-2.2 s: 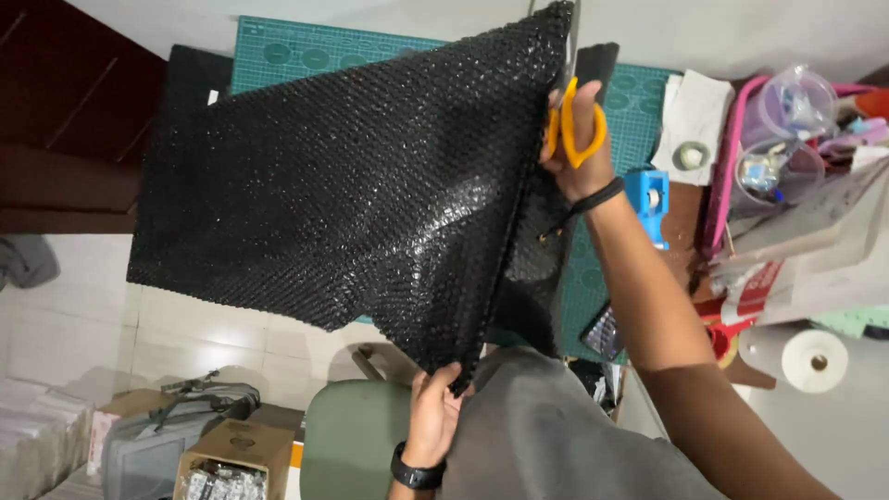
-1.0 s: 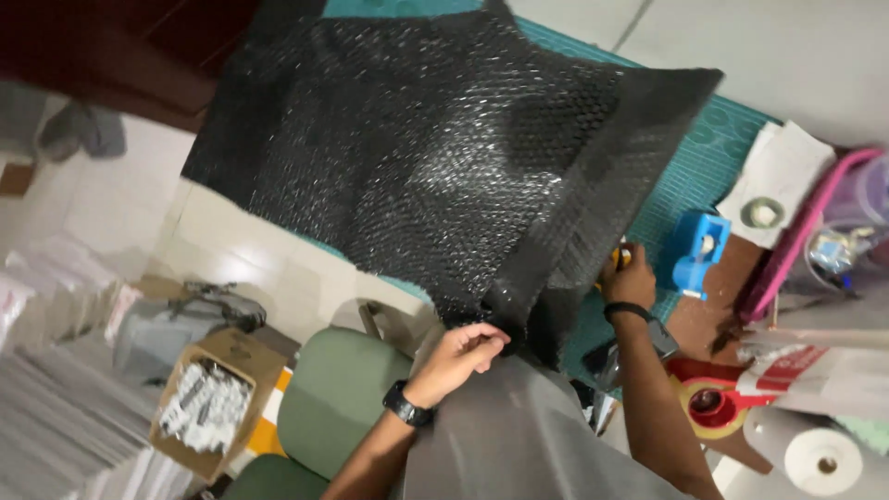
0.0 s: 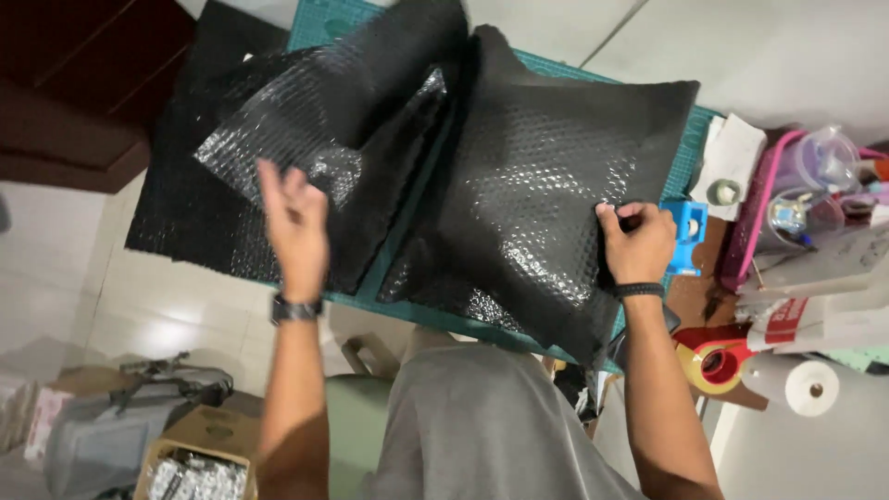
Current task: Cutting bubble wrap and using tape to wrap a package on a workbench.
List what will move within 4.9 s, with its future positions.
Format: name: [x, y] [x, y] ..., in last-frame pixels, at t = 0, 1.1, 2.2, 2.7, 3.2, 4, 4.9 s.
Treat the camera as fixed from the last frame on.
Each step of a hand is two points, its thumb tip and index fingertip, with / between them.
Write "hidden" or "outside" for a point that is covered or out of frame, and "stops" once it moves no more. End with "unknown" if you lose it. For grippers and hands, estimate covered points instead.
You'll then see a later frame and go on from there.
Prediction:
black bubble wrap offcut: [333, 132] [313, 151] stops
package in black bubble wrap: [545, 201] [570, 178] [549, 191] [546, 205] [549, 212] [556, 205] [562, 184]
left hand: [316, 192]/[259, 163] [476, 144]/[447, 139] [538, 262]/[542, 240] [534, 253]/[537, 244] [531, 258]/[535, 261] [548, 295]/[550, 266] [546, 303]/[540, 269]
right hand: [602, 206]/[626, 215] [616, 199]/[625, 200] [574, 255]/[573, 222] [577, 243]/[574, 233] [576, 244]/[576, 240] [581, 274]/[575, 255] [697, 354]/[721, 363]

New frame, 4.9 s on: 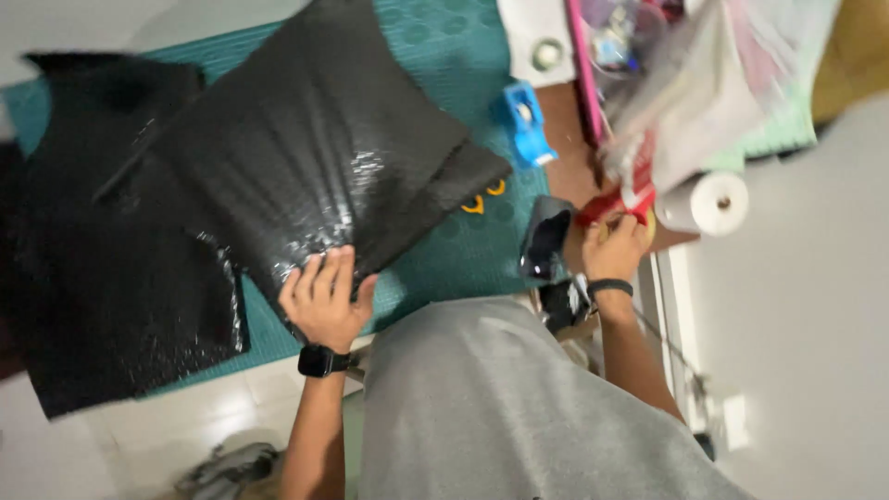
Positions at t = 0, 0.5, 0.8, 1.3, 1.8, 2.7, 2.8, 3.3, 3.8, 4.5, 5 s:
package in black bubble wrap: [306, 160] [327, 146] [320, 149] [312, 166] [277, 199] [256, 204] [255, 197] [286, 178] [300, 178] [318, 148] [313, 163]
red packing tape dispenser with roll: [618, 218] [631, 221] [654, 243] [583, 281] [241, 85] [298, 200] [334, 253] [435, 302] [508, 319] [638, 238] [636, 219]
left hand: [376, 280]/[351, 251] [377, 278]/[351, 250] [378, 277]/[350, 250] [371, 279]/[347, 251] [361, 277]/[334, 256] [352, 287]/[327, 259] [359, 285]/[333, 256] [368, 279]/[339, 252] [397, 264]/[337, 249] [410, 254]/[372, 199] [364, 216]/[348, 190]
right hand: [596, 224]/[619, 221] [598, 212]/[629, 207] [677, 253]/[686, 244] [639, 300]/[596, 270] [212, 65]/[205, 26] [243, 206]/[287, 165] [291, 264]/[319, 222] [413, 323]/[422, 285] [486, 305]/[495, 287] [612, 258]/[635, 232] [591, 212]/[612, 184]

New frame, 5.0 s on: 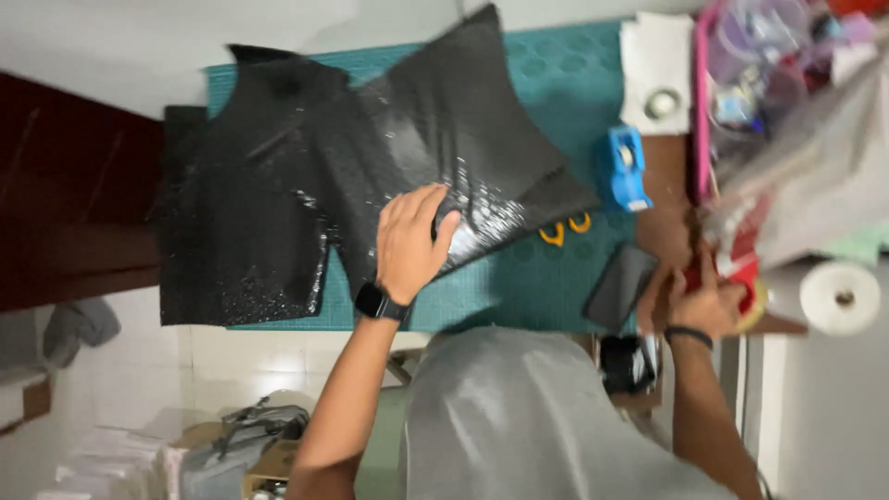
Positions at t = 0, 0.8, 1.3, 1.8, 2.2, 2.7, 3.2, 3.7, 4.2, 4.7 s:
package in black bubble wrap: [424, 160] [436, 177] [436, 195] [440, 204] [441, 202] [431, 170] [359, 147] [382, 181] [403, 174] [400, 160]
left hand: [454, 215]/[446, 189] [378, 64]/[377, 97] [340, 115]/[345, 142] [318, 188]/[342, 198] [328, 144]/[352, 167] [302, 179]/[333, 184] [217, 157]/[246, 140] [412, 221]/[387, 169] [415, 188]/[408, 179] [408, 176]/[406, 181]
right hand: [678, 270]/[709, 245] [509, 264]/[508, 250] [506, 184]/[514, 186] [529, 125]/[497, 145] [535, 74]/[540, 99] [542, 84]/[569, 103] [560, 108]/[548, 94] [465, 250]/[462, 164] [488, 199]/[473, 164] [455, 193]/[455, 166]

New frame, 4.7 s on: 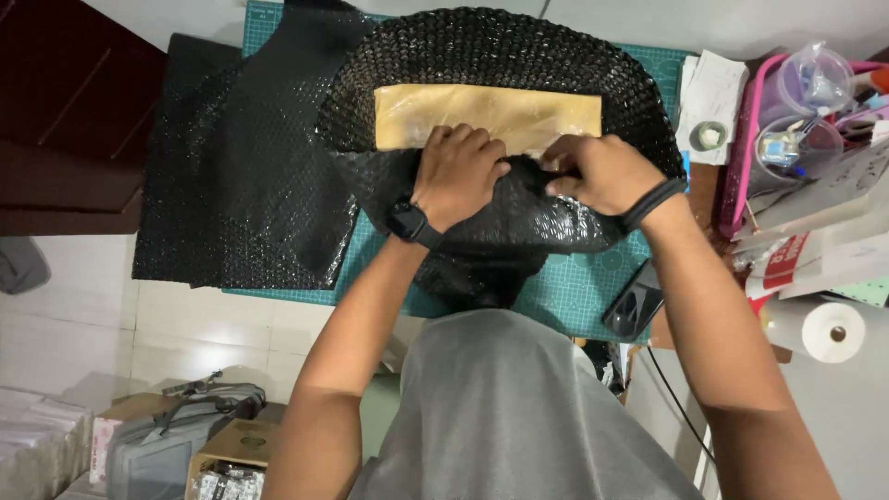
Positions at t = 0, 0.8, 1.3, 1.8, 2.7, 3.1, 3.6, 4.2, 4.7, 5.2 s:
package in black bubble wrap: [493, 143] [489, 143] [480, 144] [488, 169] [494, 170] [496, 166] [496, 173] [493, 173] [488, 168] [479, 175]
red packing tape dispenser with roll: [732, 314] [732, 314] [732, 314] [732, 314] [732, 314] [732, 314] [732, 314] [729, 312] [756, 345] [726, 373]
left hand: [504, 161]/[494, 166] [544, 235]/[559, 191] [540, 224]/[555, 182] [535, 215]/[552, 184] [534, 206]/[532, 183] [518, 181]/[522, 171] [530, 189]/[529, 178] [531, 191]/[532, 183] [520, 193]/[552, 182] [514, 194]/[541, 182]
right hand: [546, 187]/[545, 159] [545, 179]/[550, 156] [570, 58]/[585, 39] [547, 163]/[535, 150] [559, 190]/[536, 164] [555, 190]/[534, 166] [608, 294]/[589, 269] [705, 300]/[740, 317] [745, 363]/[783, 349] [754, 445]/[816, 385]

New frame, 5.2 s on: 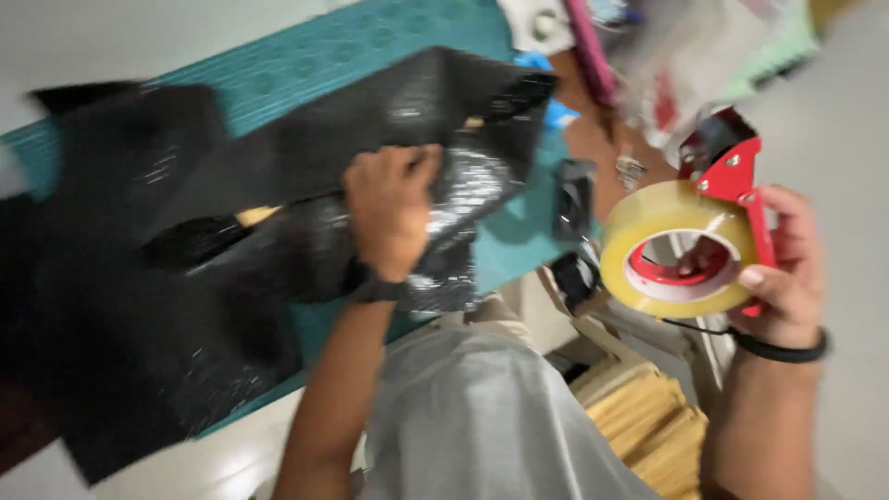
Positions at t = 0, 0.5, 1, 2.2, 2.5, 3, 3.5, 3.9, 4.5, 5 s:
package in black bubble wrap: [375, 181] [365, 178] [350, 184] [364, 178] [366, 176] [334, 178] [362, 179] stops
red packing tape dispenser with roll: [690, 229] [433, 64] [455, 139] [533, 3] [433, 21] [465, 88] [467, 76] [465, 80] [457, 87] [453, 88]
left hand: [419, 179]/[437, 153] [420, 173]/[435, 145] [423, 173]/[435, 153] [425, 170]/[436, 148] [423, 171]/[432, 151] [407, 171]/[405, 153] [390, 150]/[390, 142] [390, 136]/[405, 143] [398, 147]/[398, 152] [397, 158]/[399, 169]
right hand: [747, 276]/[763, 195] [393, 26]/[405, 1] [420, 106]/[442, 89] outside outside [521, 80]/[464, 50] [524, 72]/[478, 61] [520, 75]/[477, 74] [512, 79]/[471, 84] [509, 81]/[469, 88]

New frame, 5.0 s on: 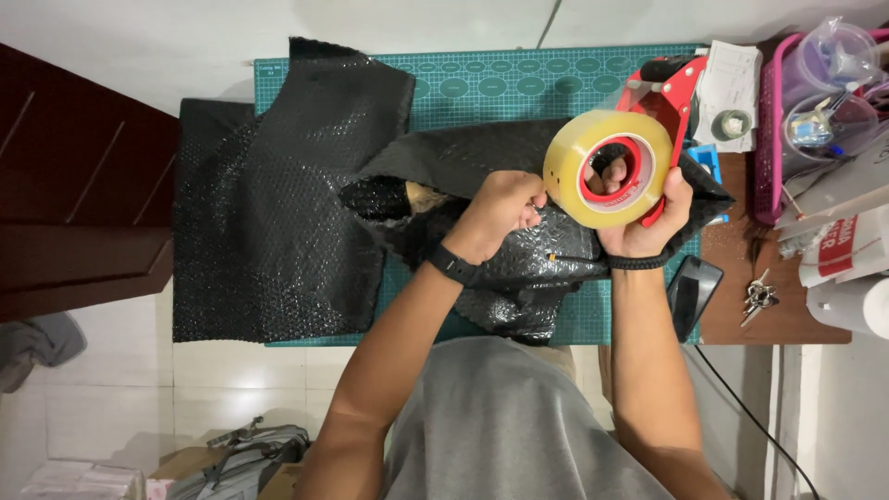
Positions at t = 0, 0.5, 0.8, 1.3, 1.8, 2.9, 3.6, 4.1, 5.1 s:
red packing tape dispenser with roll: [622, 156] [608, 164] [603, 166] [598, 195] [643, 263] [615, 214] [613, 224] [617, 329] [612, 357]
left hand: [544, 195]/[541, 204] [524, 159]/[524, 177] [513, 137]/[517, 162] [512, 152]/[505, 116] [577, 57]/[593, 26] [568, 129]/[566, 107] [551, 231]/[575, 206] [549, 232]/[569, 209] [603, 309]/[623, 292]
right hand: [679, 169]/[636, 161] [655, 176]/[640, 137] [647, 187]/[648, 125] [640, 241]/[671, 174] [627, 313]/[664, 265] [603, 232]/[623, 197] [604, 228]/[625, 188] [603, 360]/[623, 318] [584, 329]/[597, 308]

